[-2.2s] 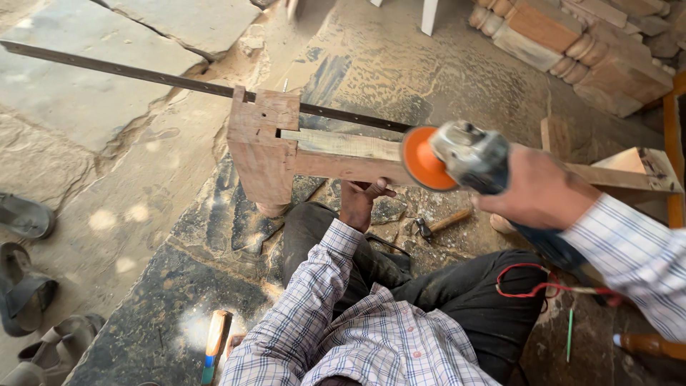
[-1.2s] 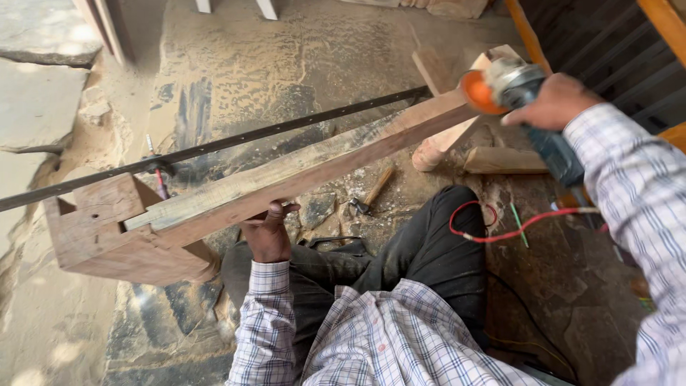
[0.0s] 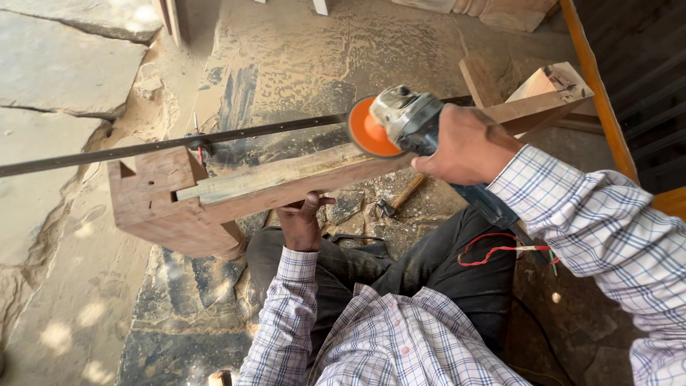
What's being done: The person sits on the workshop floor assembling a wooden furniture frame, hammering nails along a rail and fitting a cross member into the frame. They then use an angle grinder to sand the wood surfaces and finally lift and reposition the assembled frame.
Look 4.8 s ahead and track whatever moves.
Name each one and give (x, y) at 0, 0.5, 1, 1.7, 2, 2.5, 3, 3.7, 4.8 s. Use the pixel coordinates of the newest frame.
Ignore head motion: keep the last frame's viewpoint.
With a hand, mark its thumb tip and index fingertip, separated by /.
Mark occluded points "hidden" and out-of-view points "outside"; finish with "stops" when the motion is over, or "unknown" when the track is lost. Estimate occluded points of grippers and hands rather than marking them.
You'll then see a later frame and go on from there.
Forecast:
angle grinder with orange disc: (429, 134) (474, 132) (528, 116) (487, 151) (316, 162) (345, 146) (296, 169) (385, 142) (451, 153)
wooden frame with rail and two legs: (327, 174) (330, 170) (350, 166) (349, 171) (252, 194) (272, 185) (211, 199) (306, 172) (340, 174)
left hand: (312, 193)/(311, 184) (310, 194)/(309, 183) (309, 196)/(305, 184) (302, 200)/(321, 199) (316, 191)/(309, 180) (314, 189)/(312, 180) (314, 188)/(308, 176) (310, 188)/(311, 181) (304, 204)/(299, 199)
right hand: (418, 164)/(452, 140) (460, 161)/(502, 137) (513, 139)/(555, 121) (471, 180)/(484, 154) (323, 195)/(342, 163) (349, 179)/(372, 147) (308, 201)/(327, 158) (383, 177)/(409, 141) (459, 180)/(482, 154)

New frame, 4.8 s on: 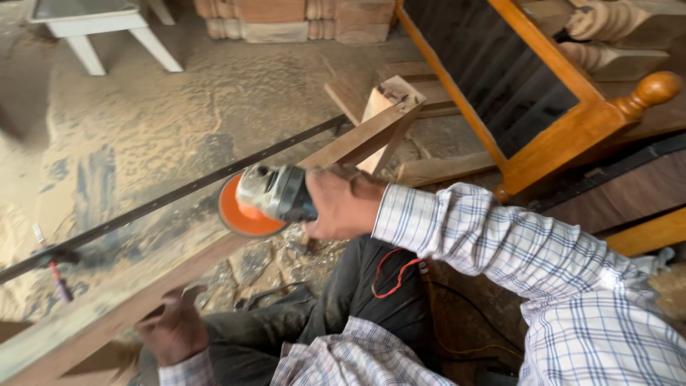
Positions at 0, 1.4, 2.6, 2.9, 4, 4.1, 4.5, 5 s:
angle grinder with orange disc: (298, 197) (318, 188) (425, 73) (435, 81) (440, 81) (435, 80) (477, 114) (461, 105)
wooden frame with rail and two legs: (209, 247) (233, 239) (276, 221) (274, 221) (269, 214) (271, 210) (270, 219) (274, 218)
left hand: (175, 296)/(166, 294) (157, 303)/(155, 295) (151, 301)/(147, 283) (159, 298)/(151, 283) (159, 272)/(164, 261) (159, 273)/(164, 262) (160, 278)/(166, 269) (159, 280)/(166, 273)
right hand: (313, 222)/(330, 187) (347, 205)/(355, 179) (417, 95)/(444, 72) (427, 104)/(453, 79) (431, 104)/(458, 80) (428, 99)/(455, 74) (465, 133)/(495, 108) (448, 126)/(477, 101)

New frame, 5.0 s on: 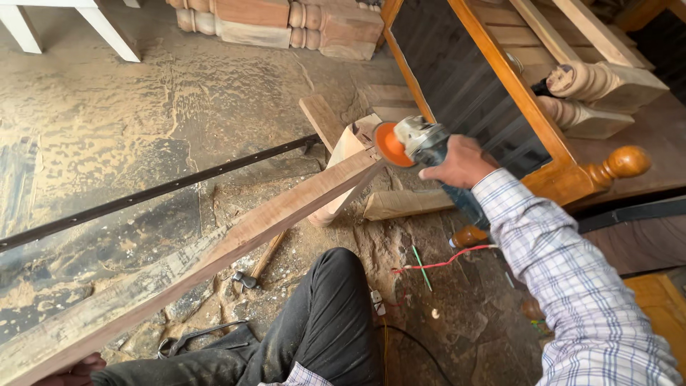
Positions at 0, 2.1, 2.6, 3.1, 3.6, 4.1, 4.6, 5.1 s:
angle grinder with orange disc: (437, 153) (473, 325) (471, 337) (468, 348) (474, 338) hidden hidden hidden
wooden frame with rail and two legs: (220, 249) hidden hidden hidden (201, 252) (186, 250) (151, 279) (111, 305)
right hand: (422, 175)/(455, 151) (493, 323)/(474, 312) (465, 328)/(453, 331) (452, 341)/(469, 349) (489, 331)/(502, 346) (329, 161)/(341, 141) (221, 194)/(216, 172) (185, 198)/(175, 180)

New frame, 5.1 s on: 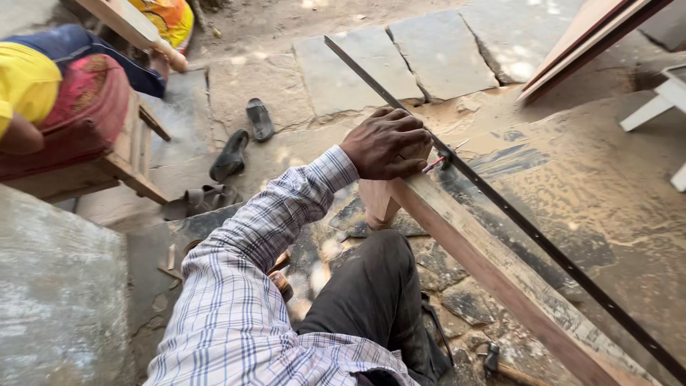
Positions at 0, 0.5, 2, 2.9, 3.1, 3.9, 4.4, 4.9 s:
wooden frame with rail and two legs: (504, 281) (458, 286) (354, 81) (300, 63) (291, 55) (316, 83) (272, 80) (256, 67)
left hand: (428, 165)/(430, 138) (351, 197)/(347, 153) (365, 223)/(345, 208) (373, 116)/(335, 111) (355, 131)/(319, 104) (347, 151)/(318, 130) (288, 139)/(260, 127) (261, 121)/(238, 100)
right hand: (644, 322)/(650, 301) (680, 293)/(670, 270) (358, 208)/(366, 164) (366, 173)/(366, 156) (350, 186)/(364, 174) (355, 249)/(369, 228) (451, 306)/(462, 300) (419, 315)/(427, 309)

